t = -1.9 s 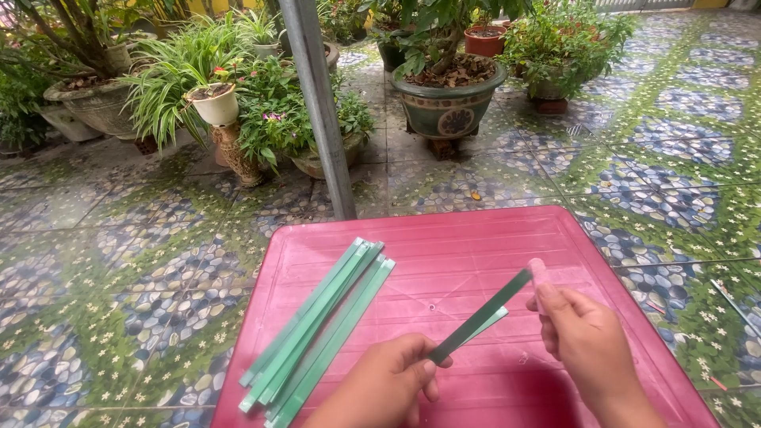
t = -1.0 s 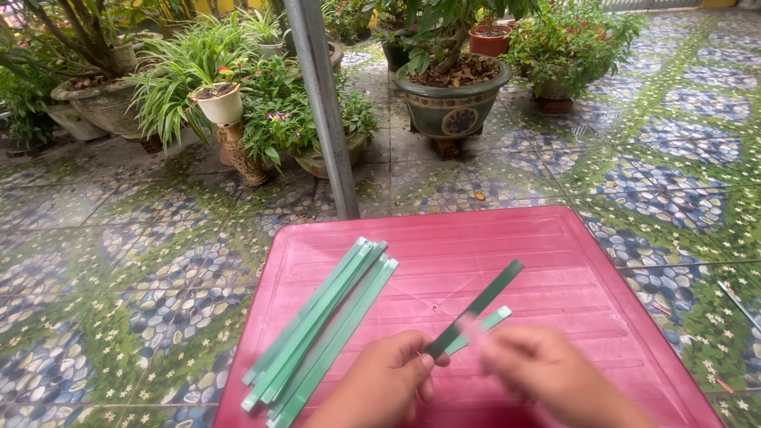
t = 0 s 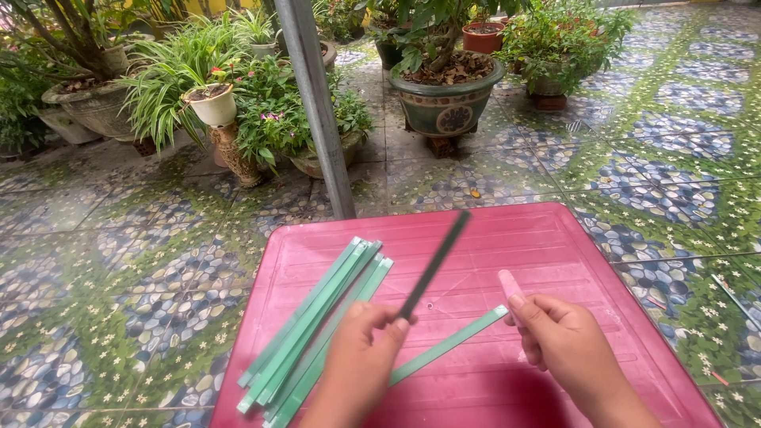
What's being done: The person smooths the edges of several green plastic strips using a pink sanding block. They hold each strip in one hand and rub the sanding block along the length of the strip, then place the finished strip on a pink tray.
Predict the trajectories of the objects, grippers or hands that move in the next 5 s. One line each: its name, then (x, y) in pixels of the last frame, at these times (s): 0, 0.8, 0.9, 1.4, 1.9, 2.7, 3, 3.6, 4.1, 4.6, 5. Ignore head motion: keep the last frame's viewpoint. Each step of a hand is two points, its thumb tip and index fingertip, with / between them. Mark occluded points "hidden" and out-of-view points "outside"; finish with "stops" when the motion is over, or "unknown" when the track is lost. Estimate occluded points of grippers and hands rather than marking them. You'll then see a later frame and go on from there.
pink sanding block: (512, 291) (446, 326) (478, 302) (487, 296) (517, 287) (499, 294) (453, 319) (518, 289) (522, 288) (543, 280) (540, 280)
green plastic strip: (404, 315) (416, 332) (407, 323) (402, 319) (404, 316) (398, 321) (410, 324) (409, 323) (406, 323) (400, 324) (428, 349)
left hand: (403, 321)/(419, 322) (413, 320)/(440, 309) (395, 313)/(427, 303) (389, 308)/(419, 297) (389, 307)/(419, 296) (388, 316)/(410, 297) (403, 319)/(417, 292) (402, 316)/(422, 293) (400, 315)/(419, 293) (395, 305)/(403, 300) (446, 341)/(447, 334)
right hand: (514, 297)/(509, 330) (445, 325)/(469, 380) (472, 298)/(477, 347) (483, 295)/(478, 337) (524, 293)/(505, 313) (500, 296)/(492, 345) (447, 319)/(466, 367) (515, 284)/(499, 324) (527, 294)/(509, 317) (550, 287)/(531, 312) (540, 276)/(530, 310)

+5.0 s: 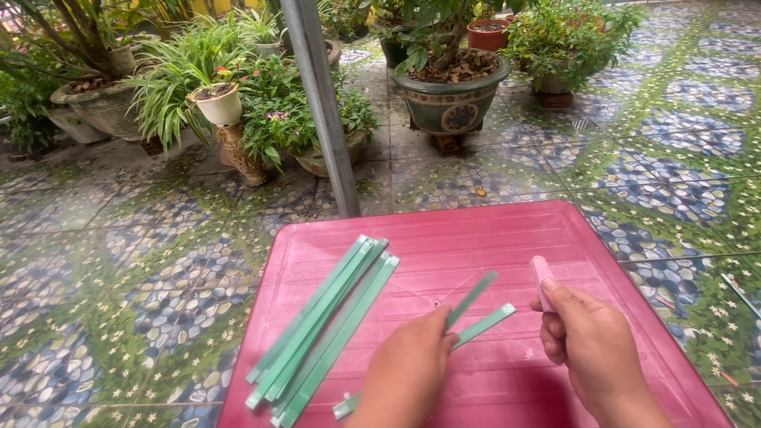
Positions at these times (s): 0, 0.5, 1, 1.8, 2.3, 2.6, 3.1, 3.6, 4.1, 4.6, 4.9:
pink sanding block: (543, 277) (534, 280) (524, 283) (477, 327) (454, 337) (540, 280) (543, 277) (456, 346) (510, 290) (474, 316) (484, 309)
green plastic strip: (430, 345) (429, 377) stops
green plastic strip: (316, 309) (324, 300) (319, 300) (443, 347) (440, 346) (429, 339) (431, 338) (433, 339) (416, 326) (433, 343) (431, 341)
left hand: (449, 338)/(450, 331) (304, 326)/(312, 324) (294, 325)/(313, 299) (436, 352)/(437, 368) (431, 351)/(434, 362) (420, 343)/(419, 356) (420, 343)/(419, 357) (427, 343)/(422, 361) (411, 327)/(402, 359) (430, 349)/(436, 363) (427, 347)/(426, 367)
right hand: (544, 273)/(533, 307) (535, 275)/(525, 310) (529, 286)/(513, 312) (471, 325)/(481, 359) (454, 339)/(466, 377) (543, 291)/(530, 321) (544, 285)/(529, 312) (461, 354)/(480, 388) (511, 298)/(513, 338) (473, 326)/(463, 342) (484, 316)/(484, 347)

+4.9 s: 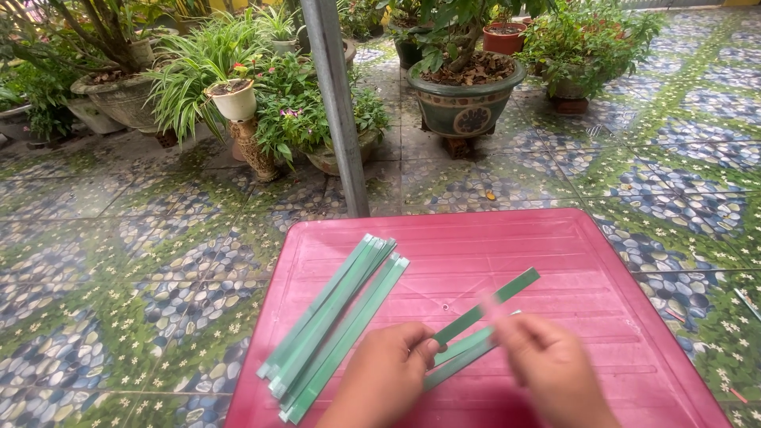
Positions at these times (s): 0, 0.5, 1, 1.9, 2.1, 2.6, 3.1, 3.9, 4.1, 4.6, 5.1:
pink sanding block: (492, 310) (520, 294) (558, 278) (531, 286) (527, 288) (519, 291) (449, 331) (515, 292) (536, 279) (444, 337) (470, 319)
green plastic strip: (439, 339) (439, 339) (439, 341) (376, 284) (378, 278) (383, 323) (429, 333) (422, 336) (418, 336) (432, 338) (426, 335)
left hand: (434, 346)/(432, 365) (432, 346)/(439, 359) (432, 346)/(440, 363) (369, 300)/(388, 323) (383, 294)/(404, 300) (378, 300)/(420, 303) (421, 310)/(469, 299) (417, 310)/(473, 316) (414, 308)/(468, 314) (417, 315)/(476, 316) (412, 313)/(466, 308)
right hand: (493, 317)/(491, 348) (518, 295)/(520, 345) (564, 288)/(547, 315) (537, 289)/(525, 326) (532, 294)/(521, 327) (528, 299)/(519, 334) (456, 342)/(462, 381) (524, 297)/(511, 330) (542, 288)/(524, 320) (450, 345)/(455, 390) (469, 318)/(497, 371)

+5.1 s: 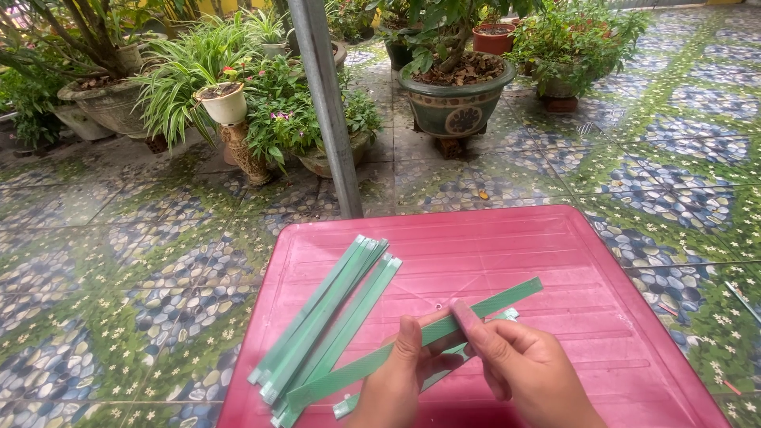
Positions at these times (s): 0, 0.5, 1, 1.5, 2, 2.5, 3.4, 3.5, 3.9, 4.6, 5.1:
pink sanding block: (466, 320) (507, 292) (436, 343) (467, 319) (492, 304) (505, 292) (459, 319) (467, 316) (508, 293) (532, 282) (531, 282)
green plastic strip: (422, 338) (412, 337) (423, 340) (418, 337) (411, 337) (401, 340) (413, 337) (414, 335) (407, 337) (430, 377) (435, 340)
left hand: (407, 315)/(461, 309) (403, 313)/(462, 315) (408, 314)/(463, 306) (406, 313)/(462, 309) (402, 313)/(462, 317) (404, 311)/(451, 300) (405, 312)/(457, 307) (403, 314)/(455, 306) (398, 313)/(455, 312) (429, 368)/(463, 361) (422, 359)/(455, 329)
right hand: (465, 320)/(493, 372) (509, 296)/(508, 334) (443, 351)/(445, 392) (468, 321)/(488, 368) (493, 302)/(506, 347) (518, 302)/(498, 339) (462, 319)/(487, 369) (474, 316)/(471, 360) (508, 293)/(496, 316) (539, 284)/(520, 306) (539, 283)/(520, 306)

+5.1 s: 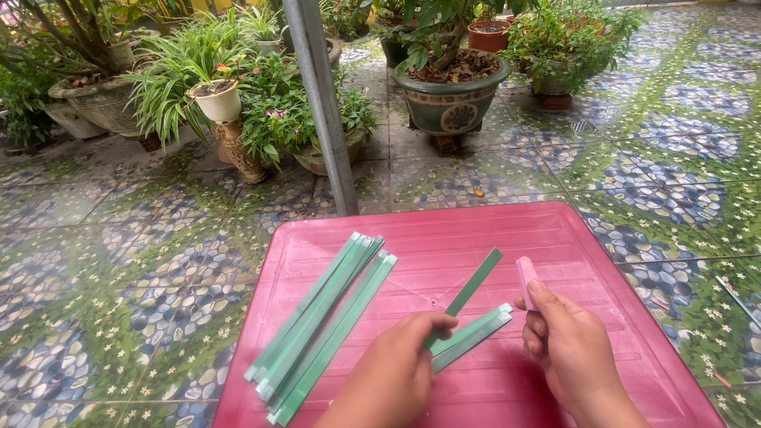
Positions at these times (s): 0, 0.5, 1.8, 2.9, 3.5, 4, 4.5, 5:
pink sanding block: (528, 278) (530, 278) (524, 279) (463, 316) (501, 288) (499, 291) (478, 309) (504, 289)
green plastic strip: (433, 336) (431, 353) stops
green plastic strip: hidden (337, 337) (350, 336) (431, 340) (424, 341) (432, 348) (429, 345) (434, 352)
left hand: (420, 356)/(452, 326) (379, 339)/(399, 318) (333, 355)/(339, 334) (425, 352)/(444, 354) (413, 353)/(438, 350) (423, 358)/(448, 357) (421, 359)/(443, 357) (424, 360)/(449, 360)
right hand: (536, 279)/(517, 302) (537, 280)/(519, 301) (531, 281)/(515, 302) (464, 320)/(466, 351) (514, 306)/(501, 331) (500, 293)/(500, 330) (475, 312)/(485, 352) (500, 293)/(531, 341)

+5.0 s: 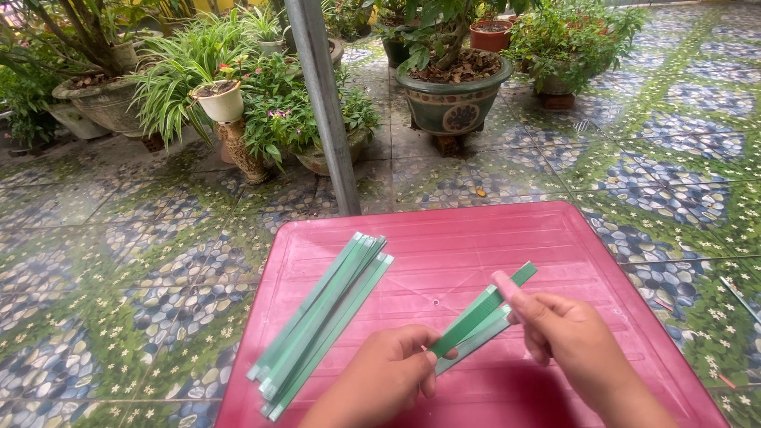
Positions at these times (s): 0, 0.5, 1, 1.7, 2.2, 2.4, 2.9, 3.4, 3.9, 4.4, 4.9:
pink sanding block: (508, 289) (449, 339) (516, 287) (447, 339) (515, 284) (531, 276) (493, 301) (449, 343) (516, 283) (532, 274) (538, 271)
green plastic strip: (438, 351) (437, 346) (442, 350) (435, 335) (438, 350) (433, 345) (437, 350) (439, 347) (437, 348) (438, 347) (383, 321)
left hand: (428, 359)/(453, 359) (425, 360)/(452, 357) (428, 362)/(455, 362) (432, 353)/(449, 359) (435, 360)/(449, 373) (429, 356)/(445, 368) (439, 362)/(450, 374) (441, 364)/(452, 369) (432, 361)/(445, 374) (431, 356)/(444, 374) (415, 308)/(430, 307)
right hand: (504, 292)/(535, 340) (449, 341)/(459, 377) (516, 293)/(525, 326) (455, 345)/(462, 377) (514, 286)/(518, 323) (542, 286)/(526, 312) (498, 307)/(480, 321) (454, 348)/(458, 378) (526, 295)/(511, 325) (532, 276)/(527, 310) (545, 280)/(527, 301)

